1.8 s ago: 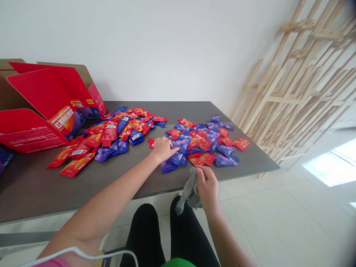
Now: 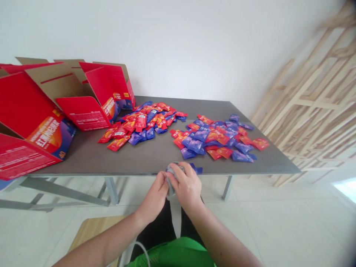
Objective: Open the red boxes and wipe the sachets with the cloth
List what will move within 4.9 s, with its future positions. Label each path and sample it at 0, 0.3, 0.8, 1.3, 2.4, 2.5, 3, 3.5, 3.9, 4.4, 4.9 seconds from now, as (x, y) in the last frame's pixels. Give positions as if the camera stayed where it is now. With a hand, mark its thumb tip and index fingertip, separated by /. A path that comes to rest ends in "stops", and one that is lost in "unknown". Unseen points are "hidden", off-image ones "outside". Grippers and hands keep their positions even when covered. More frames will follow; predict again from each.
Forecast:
grey cloth: (171, 182) (177, 180) (189, 214) hidden (208, 175) (208, 175) (203, 174) (200, 175) (177, 183) (183, 204) (194, 216)
purple sachet: (185, 169) (179, 169) (186, 180) (179, 182) (200, 135) (199, 135) stops
purple sachet: (161, 129) (161, 129) (161, 129) (161, 129) (161, 129) (161, 129) (158, 129) (157, 143) (172, 178) (180, 186) (191, 185)
left hand: (171, 178)/(172, 178) (168, 176)/(169, 179) (176, 203)/(184, 199) (173, 182)/(179, 188) (199, 141)/(200, 135) (199, 141)/(200, 133) (162, 132)/(160, 131) (150, 147)/(153, 149) (169, 180)/(170, 184) (170, 189)/(171, 194) (178, 200)/(181, 198)
right hand: (173, 169)/(173, 163) (180, 175)/(179, 166) (191, 170)/(183, 174) unknown

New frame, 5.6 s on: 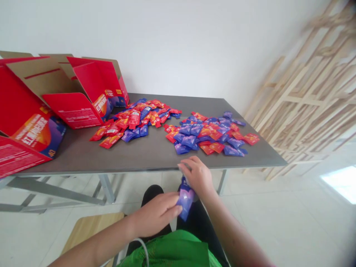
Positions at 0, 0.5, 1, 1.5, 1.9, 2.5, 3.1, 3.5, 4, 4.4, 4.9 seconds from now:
grey cloth: (194, 194) (200, 179) (204, 170) (197, 171) (194, 173) (175, 188) (190, 213) (196, 184) (195, 203) (195, 190) (200, 164)
purple sachet: (185, 199) (195, 180) (197, 128) (186, 123) (186, 123) (186, 123) (186, 123) (186, 123) (186, 123) (186, 123) hidden
red sachet: hidden hidden (158, 118) (154, 120) (146, 123) (169, 176) (185, 188) (176, 194) (180, 194) (182, 178) (187, 131)
left hand: (181, 203)/(180, 213) (188, 188)/(195, 193) (194, 133)/(189, 136) (162, 126)/(157, 119) (137, 124)/(142, 124) (167, 175)/(173, 170) (172, 196)/(176, 189) (171, 190)/(181, 193) (173, 191)/(180, 196) (182, 160)/(178, 169) (189, 128)/(183, 122)
right hand: (181, 165)/(179, 164) (198, 163)/(195, 161) (211, 154)/(206, 155) (202, 154)/(199, 155) (202, 155)/(198, 156) (177, 163)/(176, 158) (191, 169)/(184, 174) (197, 182)/(193, 171) (192, 173)/(186, 174) (196, 169)/(191, 173) (206, 150)/(204, 150)

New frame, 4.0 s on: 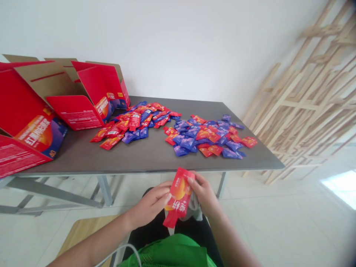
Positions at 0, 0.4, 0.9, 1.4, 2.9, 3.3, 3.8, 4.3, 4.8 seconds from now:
grey cloth: (193, 205) (194, 192) (199, 167) (197, 166) (196, 169) (167, 176) (185, 207) (198, 185) (198, 200)
red sachet: (179, 196) (181, 180) (187, 134) (199, 131) hidden hidden hidden hidden hidden
red sachet: hidden hidden hidden hidden hidden (174, 170) (181, 178) (175, 194) (173, 187)
left hand: (172, 192)/(179, 198) (181, 162)/(177, 170) (189, 131)/(183, 125) (188, 120)/(189, 117) unknown
right hand: (190, 175)/(184, 176) (195, 171)/(190, 175) (205, 153)/(203, 152) (204, 153)/(203, 152) (204, 149)/(202, 150) (163, 172)/(159, 169) (185, 168)/(181, 171) (205, 172)/(200, 164) (191, 176)/(188, 166)

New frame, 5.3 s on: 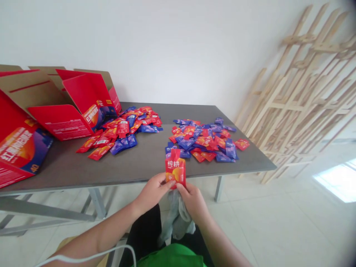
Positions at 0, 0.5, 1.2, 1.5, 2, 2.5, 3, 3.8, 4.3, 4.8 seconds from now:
grey cloth: (180, 216) (187, 199) (179, 199) (151, 184) (175, 193) (176, 219) (163, 195) (190, 193) (185, 192) (178, 200)
red sachet: (175, 170) (169, 148) (169, 148) (169, 148) (169, 148) (169, 148) (169, 148) hidden hidden hidden
purple sachet: (131, 141) (131, 141) (135, 149) (172, 171) (158, 176) (170, 190) (172, 175) (176, 145) stops
purple sachet: (118, 146) (118, 146) (118, 146) (118, 146) (118, 146) (118, 146) (118, 146) (118, 146) (114, 149) (114, 167)
left hand: (175, 179)/(176, 180) (160, 151)/(156, 146) (124, 148)/(125, 150) (149, 176)/(149, 178) (148, 191)/(154, 188) (160, 196)/(168, 201) (162, 193)/(168, 196) (172, 150)/(176, 145) (137, 150)/(135, 141) (128, 180)/(122, 173)
right hand: (178, 183)/(173, 189) (189, 176)/(183, 180) (183, 176)/(181, 176) (156, 185)/(154, 175) (182, 171)/(176, 173) (185, 172)/(183, 172) (159, 192)/(156, 185) (195, 169)/(192, 169) (188, 170)/(185, 171) (181, 176)/(179, 175)

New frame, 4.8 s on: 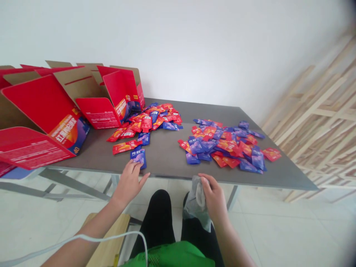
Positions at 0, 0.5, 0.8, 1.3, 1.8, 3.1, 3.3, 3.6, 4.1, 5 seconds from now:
grey cloth: (197, 202) (188, 202) (159, 200) (181, 232) (194, 204) (209, 190) (208, 190) (205, 190) (196, 196) (181, 223)
purple sachet: (138, 158) (161, 175) (178, 187) (176, 197) (174, 198) (205, 146) (201, 144) stops
red sachet: (126, 147) (126, 147) (126, 147) (126, 147) (126, 147) (126, 147) (126, 147) (126, 147) (128, 146) (186, 182)
right hand: (202, 178)/(198, 176) (195, 184)/(194, 177) (154, 199)/(152, 191) (186, 186)/(178, 186) (210, 184)/(206, 177) (218, 174)/(212, 173) (218, 173)/(213, 172) (215, 172)/(211, 172) (205, 174)/(201, 173) (180, 189)/(180, 182)

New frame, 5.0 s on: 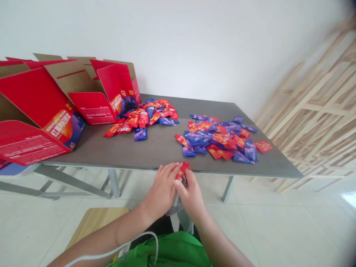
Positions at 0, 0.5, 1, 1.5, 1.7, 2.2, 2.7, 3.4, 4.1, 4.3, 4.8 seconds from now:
grey cloth: (178, 209) (190, 201) (190, 180) (207, 182) (208, 181) (200, 181) (193, 169) (187, 206) (194, 182) (183, 186) (206, 186)
red sachet: (182, 172) (180, 179) (183, 191) (204, 133) (209, 135) (209, 135) (209, 135) (209, 135) (209, 135) (209, 135) hidden
purple sachet: (141, 133) (141, 133) (141, 133) (141, 133) (141, 133) (142, 131) (166, 157) (183, 175) (180, 174) (177, 187) (202, 141)
left hand: (181, 179)/(184, 166) (168, 186)/(175, 185) (181, 190)/(186, 195) (202, 137)/(202, 143) (200, 135)/(198, 139) (149, 135)/(141, 130) (161, 162)/(166, 157) (179, 191)/(186, 170) (175, 185)/(181, 181) (183, 193)/(187, 195) (196, 147)/(200, 143)
right hand: (177, 178)/(177, 173) (196, 167)/(190, 170) (190, 169)/(188, 166) (216, 165)/(210, 165) (217, 166)/(211, 166) (208, 166)/(202, 165) (197, 165)/(196, 158) (187, 172)/(185, 168) (198, 178)/(195, 165) (179, 175)/(176, 169) (216, 164)/(211, 164)

